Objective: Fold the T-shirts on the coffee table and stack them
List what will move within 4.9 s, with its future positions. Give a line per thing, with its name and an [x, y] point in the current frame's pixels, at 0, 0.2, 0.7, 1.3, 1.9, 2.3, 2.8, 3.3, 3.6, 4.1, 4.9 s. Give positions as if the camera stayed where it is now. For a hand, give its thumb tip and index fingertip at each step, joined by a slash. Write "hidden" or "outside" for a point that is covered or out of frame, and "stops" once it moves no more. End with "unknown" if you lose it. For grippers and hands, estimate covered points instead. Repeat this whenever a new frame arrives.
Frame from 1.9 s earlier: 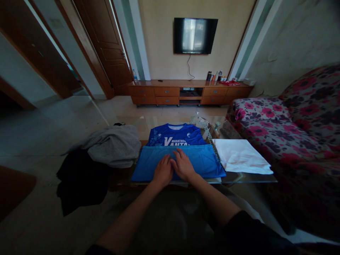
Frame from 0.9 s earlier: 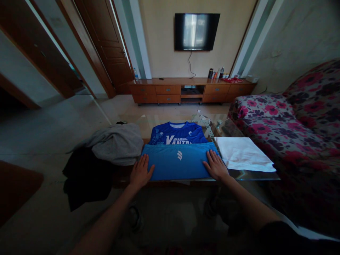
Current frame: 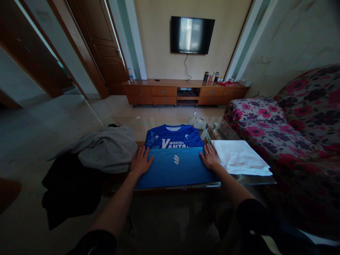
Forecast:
blue marathon T-shirt: [174, 157] [176, 158] [175, 158] [176, 160] [177, 161] [176, 161] [176, 160] [178, 164] [178, 172] stops

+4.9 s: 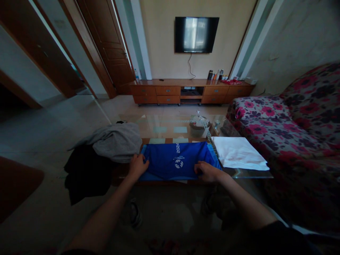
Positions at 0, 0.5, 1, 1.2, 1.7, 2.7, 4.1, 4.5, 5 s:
left hand: [148, 160]/[145, 160] [164, 180]/[167, 173] [149, 161]/[144, 162] [145, 160]/[141, 159] [153, 162]/[152, 161] [149, 151]/[147, 151] [163, 150]/[158, 142] [170, 152]/[168, 143] [171, 152]/[168, 143]
right hand: [202, 178]/[197, 174] [199, 176]/[196, 173] [196, 178]/[197, 174] [196, 177]/[197, 174] [198, 178]/[197, 175] [203, 151]/[204, 149] [189, 148]/[193, 140] [179, 149]/[181, 141] [176, 151]/[179, 143]

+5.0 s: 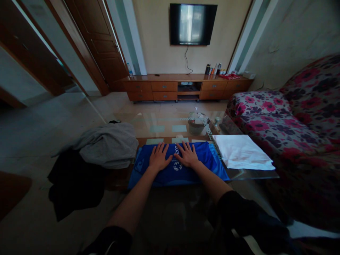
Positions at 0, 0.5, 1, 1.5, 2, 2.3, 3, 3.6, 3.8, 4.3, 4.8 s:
left hand: [170, 155]/[167, 145] [158, 151]/[151, 144] [172, 158]/[170, 148] [170, 164]/[167, 152] [159, 160]/[153, 149] [154, 158]/[148, 149] [160, 156]/[155, 147] [150, 154]/[144, 147] [146, 154]/[139, 148] [144, 161]/[140, 162] [147, 159]/[144, 160]
right hand: [176, 153]/[180, 144] [195, 147]/[202, 140] [184, 158]/[189, 146] [188, 161]/[191, 149] [197, 154]/[205, 144] [199, 154]/[206, 144] [194, 153]/[199, 143] [203, 149]/[211, 142] [201, 149]/[209, 141] [192, 155]/[196, 145] [176, 158]/[175, 152]

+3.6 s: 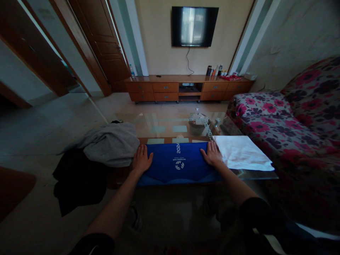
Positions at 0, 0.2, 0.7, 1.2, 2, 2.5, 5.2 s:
blue marathon T-shirt: [178, 164] [178, 163] [178, 164] [180, 164] [182, 163] [190, 162] [189, 157]
left hand: [151, 153]/[145, 146] [147, 153]/[140, 147] [145, 160]/[140, 161] [147, 158]/[145, 159] [148, 158]/[144, 146] [170, 161]/[166, 144] unknown
right hand: [202, 149]/[210, 142] [201, 148]/[208, 141] [192, 154]/[196, 144] [176, 157]/[175, 151] [165, 162]/[165, 159] [167, 149]/[165, 154] [197, 147]/[198, 140]

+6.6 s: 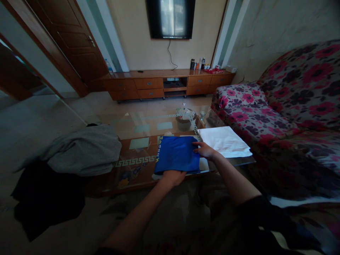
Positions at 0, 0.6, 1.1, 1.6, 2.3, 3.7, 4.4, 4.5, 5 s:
blue marathon T-shirt: [178, 154] [178, 154] [178, 160] [174, 161] [170, 163] [170, 158] [166, 158] [165, 157] [163, 157]
left hand: [186, 170]/[186, 163] [191, 178]/[189, 176] [157, 166]/[155, 162] [153, 163]/[151, 164] [165, 161]/[160, 152] [162, 150]/[156, 143] [174, 182]/[177, 168] [173, 178]/[177, 167] [176, 167]/[175, 154]
right hand: [193, 152]/[191, 144] [196, 150]/[196, 139] [192, 155]/[196, 144] [191, 151]/[191, 144] [187, 162]/[192, 163] [176, 144]/[181, 136] [181, 160]/[184, 160] [181, 159]/[183, 161] [183, 152]/[180, 154]

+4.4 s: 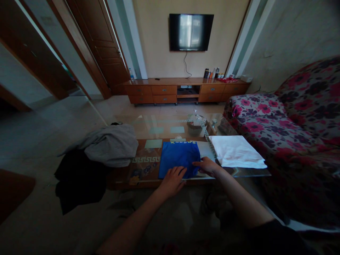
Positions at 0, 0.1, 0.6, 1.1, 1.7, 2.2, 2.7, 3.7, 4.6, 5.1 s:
blue marathon T-shirt: [180, 159] [178, 158] [177, 158] [176, 157] [177, 157] [181, 157] [187, 156] [198, 144] [200, 149] [215, 147]
left hand: [185, 182]/[189, 170] [185, 178]/[189, 168] [188, 168]/[189, 156] [185, 160]/[186, 156] [188, 174]/[188, 156] [183, 168]/[190, 155] [193, 175]/[197, 166] [193, 152]/[201, 153] [196, 156]/[201, 157] [197, 167]/[204, 169]
right hand: [193, 163]/[196, 163] [193, 162]/[195, 164] [195, 155]/[193, 157] [187, 162]/[190, 159] [187, 162]/[191, 158] [191, 155]/[192, 155] [199, 149]/[200, 148] [214, 133]/[209, 132] [207, 139]/[206, 139] unknown

